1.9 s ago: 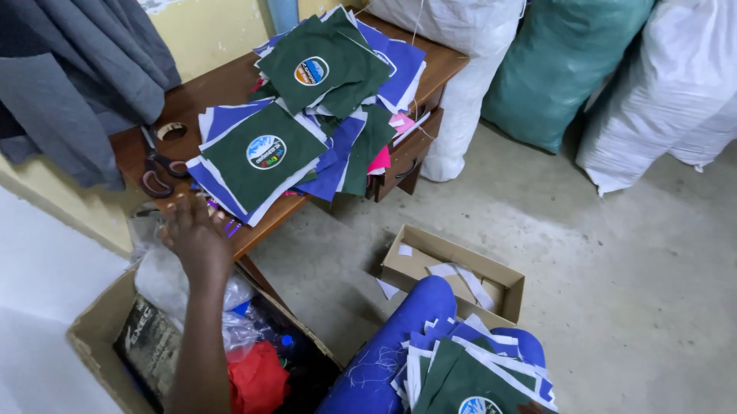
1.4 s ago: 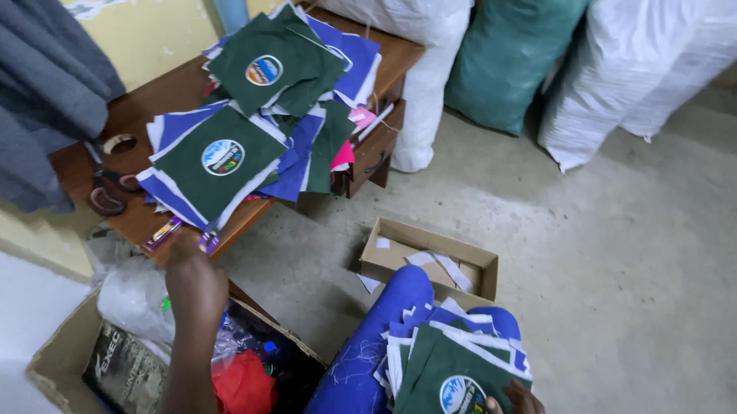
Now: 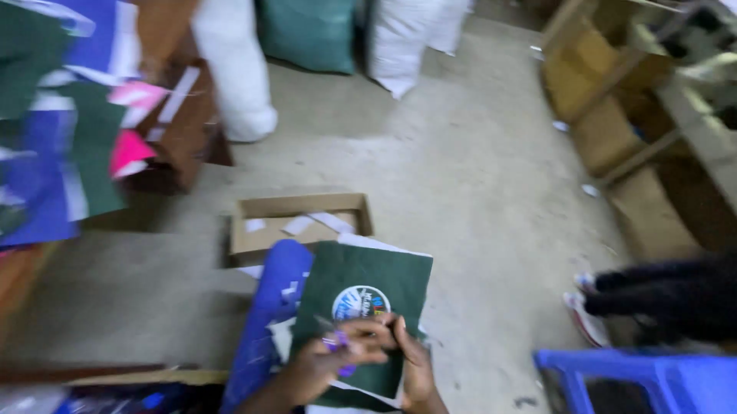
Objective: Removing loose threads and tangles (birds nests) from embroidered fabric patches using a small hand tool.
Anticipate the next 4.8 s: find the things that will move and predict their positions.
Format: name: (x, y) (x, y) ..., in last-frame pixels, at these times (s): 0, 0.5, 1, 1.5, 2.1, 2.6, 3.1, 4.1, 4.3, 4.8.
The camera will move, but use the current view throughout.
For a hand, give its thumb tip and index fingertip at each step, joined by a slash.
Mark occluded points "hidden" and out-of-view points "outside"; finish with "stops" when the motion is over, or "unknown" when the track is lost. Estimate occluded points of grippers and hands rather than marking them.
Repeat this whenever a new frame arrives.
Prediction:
green embroidered fabric patch: (362, 313) (373, 339) (375, 349) (376, 351) stops
purple thread snips: (335, 342) (351, 349) (350, 365) (345, 365) (355, 359) (347, 365) stops
left hand: (361, 348)/(382, 331) (355, 357)/(365, 314) (360, 376)/(371, 338) (356, 379)/(366, 345) (359, 370)/(367, 341) (352, 371)/(364, 343) (354, 373)/(359, 342) (358, 377)/(365, 341) (356, 378)/(362, 343) (355, 370)/(356, 340)
right hand: (403, 324)/(378, 319) (416, 356)/(394, 337) (409, 338)/(395, 326) (410, 339)/(401, 324) (410, 345)/(398, 332) (408, 346)/(394, 329) (414, 346)/(398, 332) (415, 349)/(396, 332) stops

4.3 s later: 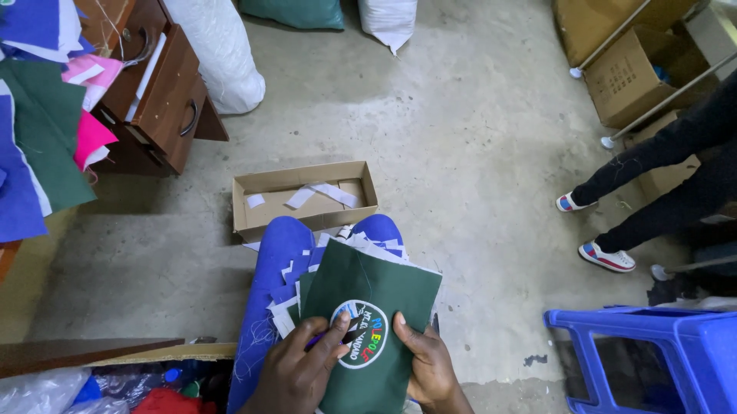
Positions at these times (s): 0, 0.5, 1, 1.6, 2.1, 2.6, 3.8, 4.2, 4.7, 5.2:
purple thread snips: (333, 337) (331, 337) (334, 339) (331, 336) (335, 337) (340, 333) (341, 333) (327, 325) stops
left hand: (342, 353)/(344, 319) (339, 346)/(337, 317) (334, 347)/(336, 314) (335, 349)/(340, 316) (346, 344)/(342, 313) (349, 339)/(339, 307) (345, 348)/(347, 312) (338, 341)/(344, 306) (340, 347)/(349, 315) (332, 343)/(342, 312)
right hand: (400, 319)/(381, 304) (399, 322)/(381, 306) (404, 316)/(383, 304) (402, 319)/(385, 306) (399, 324)/(388, 304) (379, 333)/(385, 297) (382, 317)/(386, 288) (384, 316)/(378, 292) (382, 317)/(379, 293) (376, 322)/(373, 294)

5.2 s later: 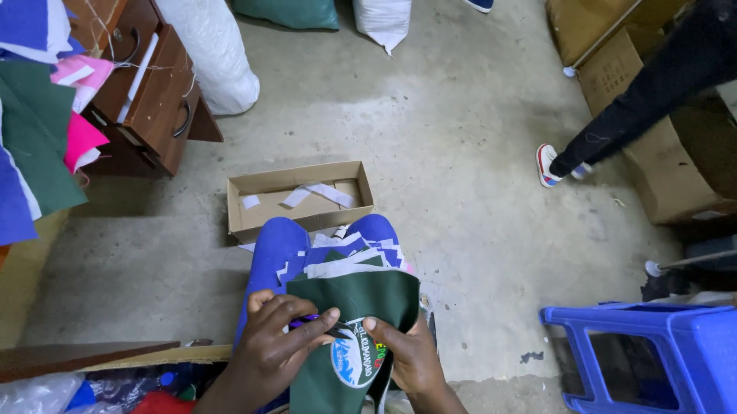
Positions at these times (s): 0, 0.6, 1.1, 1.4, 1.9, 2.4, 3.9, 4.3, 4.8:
green embroidered fabric patch: (354, 344) (351, 345) (351, 347) (350, 348) (352, 342) (355, 326) (361, 324) stops
purple thread snips: (319, 324) (320, 322) (317, 325) (315, 326) (308, 329) (319, 336) (334, 344) (323, 335) (333, 335)
left hand: (326, 346)/(336, 315) (330, 341)/(339, 312) (329, 342)/(337, 314) (327, 341)/(337, 315) (328, 346)/(333, 317) (331, 347)/(333, 319) (345, 352)/(348, 321) (332, 345)/(343, 317) (340, 344)/(340, 318)
right hand: (370, 324)/(367, 296) (368, 326)/(368, 293) (365, 327)/(364, 297) (365, 328)/(363, 305) (371, 323)/(367, 300) (373, 319)/(384, 295) stops

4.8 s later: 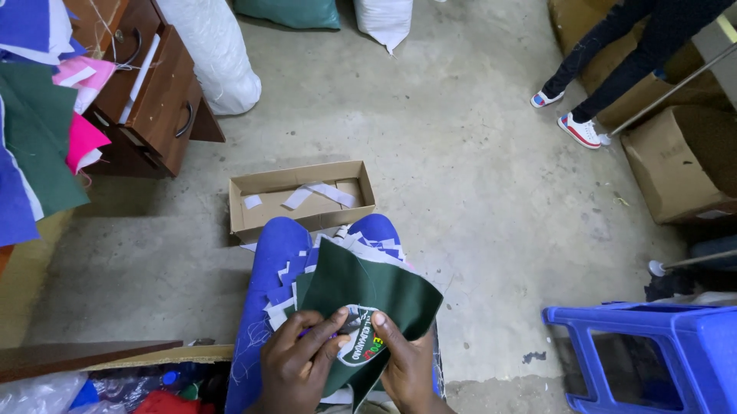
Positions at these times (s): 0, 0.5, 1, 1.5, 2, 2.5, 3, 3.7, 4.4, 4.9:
green embroidered fabric patch: (364, 325) (363, 324) (363, 325) (359, 328) (359, 330) (358, 333) (354, 332) stops
left hand: (343, 342)/(342, 316) (345, 349)/(348, 319) (344, 349)/(347, 320) (339, 347)/(348, 322) (338, 347)/(348, 321) (335, 345)/(344, 317) (339, 359)/(347, 331) (339, 359)/(350, 329) (336, 352)/(344, 324) (333, 346)/(334, 316)
right hand: (378, 319)/(385, 295) (380, 312)/(380, 295) (378, 313)/(376, 301) (377, 315)/(377, 298) (377, 316)/(376, 296) (375, 316)/(370, 303) (392, 303)/(379, 306) (388, 299)/(377, 307) (381, 302)/(367, 298) (389, 299)/(378, 300)

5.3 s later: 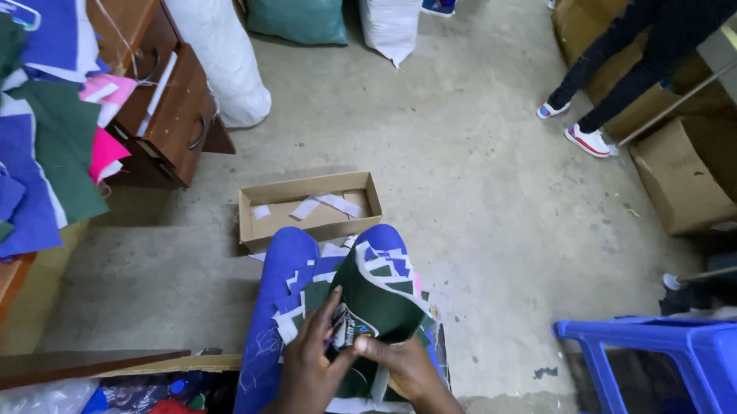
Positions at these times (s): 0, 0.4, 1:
green embroidered fabric patch: (371, 316) (353, 326) (354, 334)
left hand: (360, 351)/(338, 292) (322, 323)/(322, 290) (297, 334)/(288, 340)
right hand: (360, 346)/(357, 315) (383, 316)/(373, 303) (378, 332)/(372, 312)

